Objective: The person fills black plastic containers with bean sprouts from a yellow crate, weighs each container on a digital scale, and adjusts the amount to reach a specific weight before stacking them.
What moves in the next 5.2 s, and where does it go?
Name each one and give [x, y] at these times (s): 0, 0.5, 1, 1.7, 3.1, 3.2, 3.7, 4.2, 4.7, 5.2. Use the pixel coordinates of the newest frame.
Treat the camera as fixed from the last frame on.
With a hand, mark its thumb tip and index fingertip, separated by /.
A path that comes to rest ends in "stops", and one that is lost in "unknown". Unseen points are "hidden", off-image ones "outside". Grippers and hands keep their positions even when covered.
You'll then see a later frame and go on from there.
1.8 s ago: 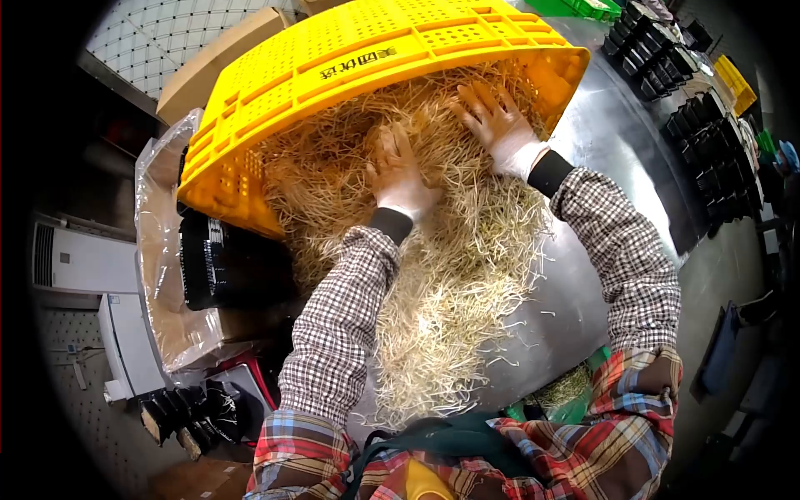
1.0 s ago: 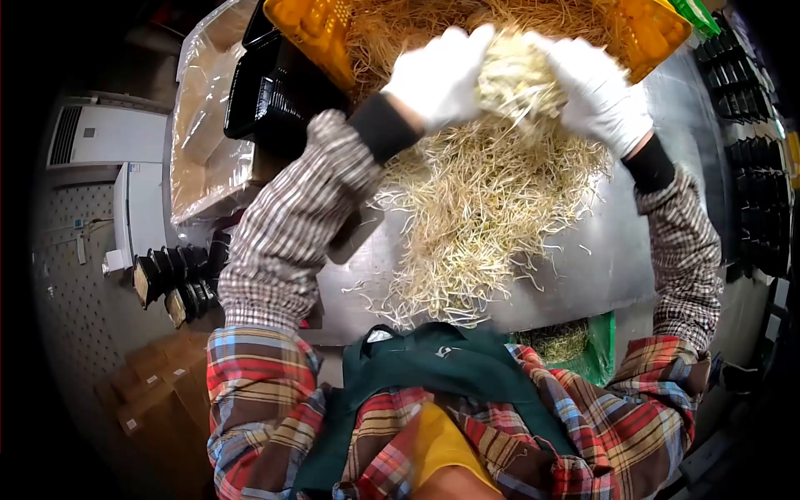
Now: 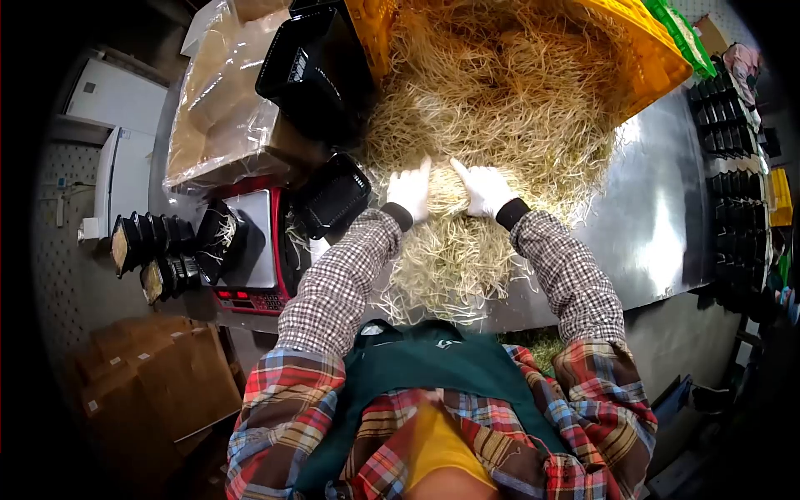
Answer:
black plastic tray: [220, 241] [220, 241] [220, 241] [220, 241] [220, 241] [220, 241] [225, 232] [213, 243] [316, 212] [221, 251]
bunch of bean sprouts: [446, 189] [451, 222] [411, 216] [456, 216] [381, 216] [381, 216] [381, 216] [403, 188] [284, 243] [206, 258]
left hand: [428, 214]/[424, 161] [426, 233]/[433, 212] [424, 222]/[406, 165] [409, 228]/[415, 216] [249, 292]/[253, 294] [207, 285]/[205, 279] [212, 250]/[209, 242] [192, 253]/[189, 238] [278, 190]/[282, 166] [224, 267]/[203, 234]
right hand: [469, 209]/[458, 164] [485, 217]/[475, 204] [421, 234]/[412, 192] [488, 201]/[486, 194] [403, 231]/[401, 167] [406, 222]/[403, 164] [405, 229]/[422, 169] [419, 200]/[427, 169] [353, 220]/[337, 179] [218, 257]/[204, 244]

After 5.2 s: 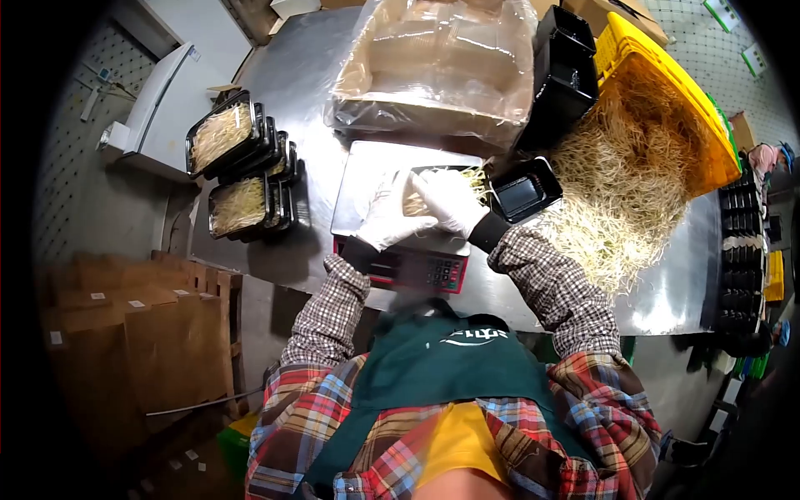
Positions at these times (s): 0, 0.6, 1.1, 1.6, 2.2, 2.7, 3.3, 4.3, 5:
black plastic tray: [444, 195] [427, 201] [437, 200] [437, 200] [427, 199] [441, 199] [433, 201] stops
bunch of bean sprouts: [438, 195] [417, 198] [444, 197] [448, 198] [425, 197] [441, 196] [432, 200] [448, 194] [428, 199]
left hand: [433, 215]/[408, 169] [387, 226]/[398, 170] [444, 202]/[431, 162] [444, 205]/[434, 166] [404, 220]/[401, 169] [427, 220]/[421, 176] [374, 202]/[389, 169] [452, 213]/[449, 173] [360, 166]/[362, 138]
right hand: [422, 202]/[414, 179] [440, 208]/[415, 163] [460, 208]/[439, 160] [535, 170]/[526, 163] [441, 217]/[435, 166] [460, 209]/[463, 161] [552, 172]/[548, 166] [475, 202]/[477, 193] [548, 162]/[546, 151]

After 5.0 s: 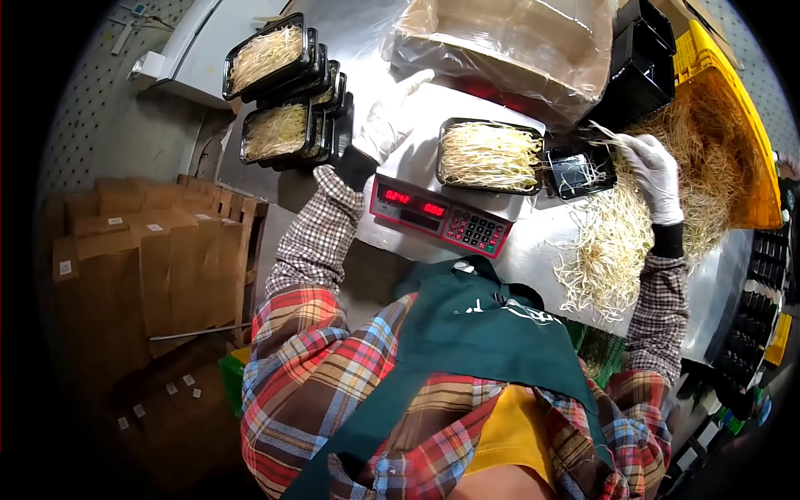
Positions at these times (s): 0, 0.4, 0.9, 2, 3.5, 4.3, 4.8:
black plastic tray: [490, 156] [501, 158] [491, 155] [505, 148] [492, 164] stops
bunch of bean sprouts: [490, 155] [500, 155] [491, 158] [505, 148] [502, 166] stops
left hand: [422, 106]/[428, 77] [495, 174]/[474, 119] [491, 177]/[500, 132] [546, 4]/[553, 0] [495, 148]/[489, 123] [496, 153]/[489, 119] [490, 150]/[488, 116]
right hand: [622, 148]/[622, 136] [528, 173]/[527, 140] [499, 156]/[500, 141] [639, 144]/[660, 126] [528, 141]/[526, 141] [526, 143]/[522, 141] [523, 179]/[535, 189]

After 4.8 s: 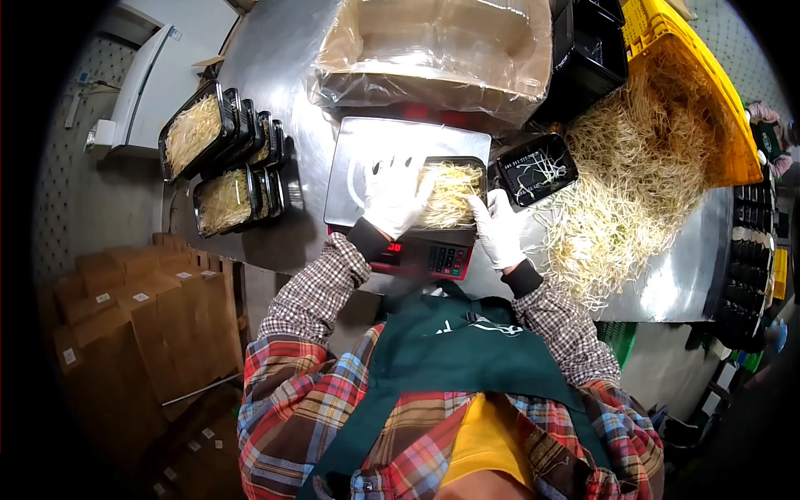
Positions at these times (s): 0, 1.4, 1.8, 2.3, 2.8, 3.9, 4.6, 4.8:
black plastic tray: [438, 194] [199, 200] [200, 204] [222, 196] stops
bunch of bean sprouts: [446, 195] [194, 201] [192, 206] [222, 195] stops
bunch of bean sprouts: hidden hidden hidden hidden hidden [654, 246] [613, 198] [599, 200]
left hand: [430, 181]/[422, 145] [219, 192]/[198, 176] [229, 197]/[211, 182] [216, 192]/[200, 177] [554, 299]/[583, 247] [648, 241]/[652, 225] [608, 211]/[604, 190] [589, 193]/[618, 165]
right hand: [471, 201]/[486, 208] [226, 161]/[201, 143] [193, 160]/[176, 153] [311, 100]/[285, 63] [580, 304]/[611, 265] [664, 250]/[667, 233] [625, 216]/[636, 174] [600, 229]/[616, 180]

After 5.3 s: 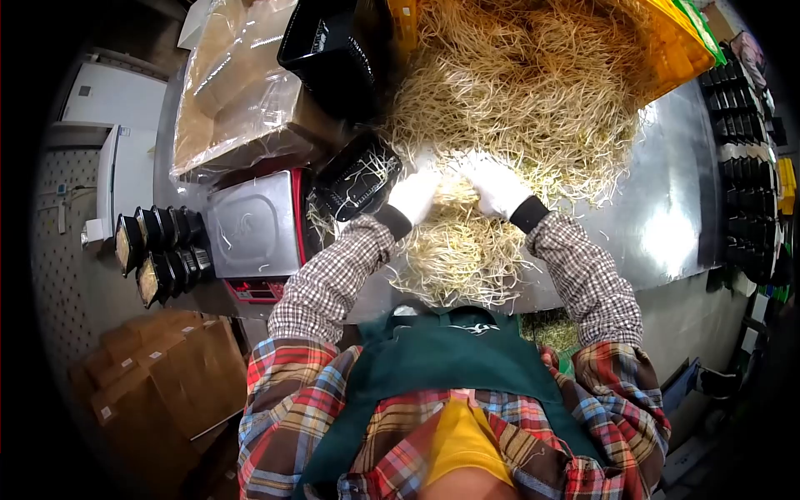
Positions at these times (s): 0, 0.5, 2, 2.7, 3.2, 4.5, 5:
black plastic tray: [358, 176] [358, 176] [354, 176] [438, 182] [434, 187] [346, 186] [258, 231]
bunch of bean sprouts: [452, 187] [470, 163] [439, 179] [434, 187] [447, 187] [349, 179] [267, 222]
left hand: [424, 195]/[434, 175] [437, 187]/[428, 171] [342, 215]/[326, 198] [393, 187]/[391, 164] [433, 204]/[437, 166] [308, 215]/[306, 203] [236, 250]/[237, 241]
right hand: [480, 195]/[459, 167] [502, 180]/[501, 150] [431, 211]/[444, 140] [467, 191]/[439, 154] [472, 185]/[478, 180] [450, 262]/[441, 209] [455, 225]/[428, 204]

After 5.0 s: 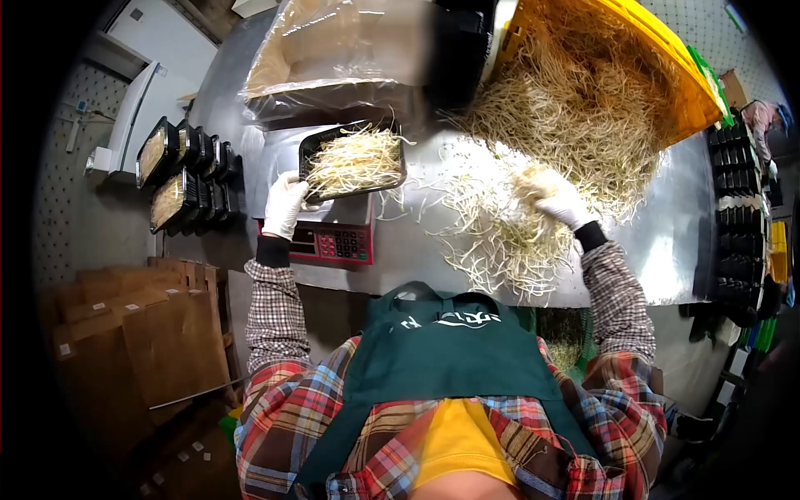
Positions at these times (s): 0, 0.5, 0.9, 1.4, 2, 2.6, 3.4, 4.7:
black plastic tray: [352, 161] [307, 171] [316, 168] [285, 170] [315, 167] [293, 172] [316, 167] [306, 170]
bunch of bean sprouts: [354, 161] [310, 174] [322, 173] [290, 169] [333, 163] [302, 170] [334, 165] [310, 172]
handful of bean sprouts: [531, 185] [330, 137] hidden hidden hidden hidden hidden hidden
left hand: [306, 182]/[307, 175] [280, 163]/[267, 144] [323, 180]/[317, 142] [260, 157]/[265, 126] [336, 176]/[330, 140] [284, 196]/[294, 133] [326, 165]/[321, 136] [323, 193]/[310, 143]
right hand: [535, 201]/[516, 179] [345, 143]/[336, 119] [329, 167]/[320, 145] [306, 188]/[293, 130] [355, 160]/[360, 137] [490, 159]/[493, 147] [346, 136]/[345, 123] [316, 162]/[315, 146]

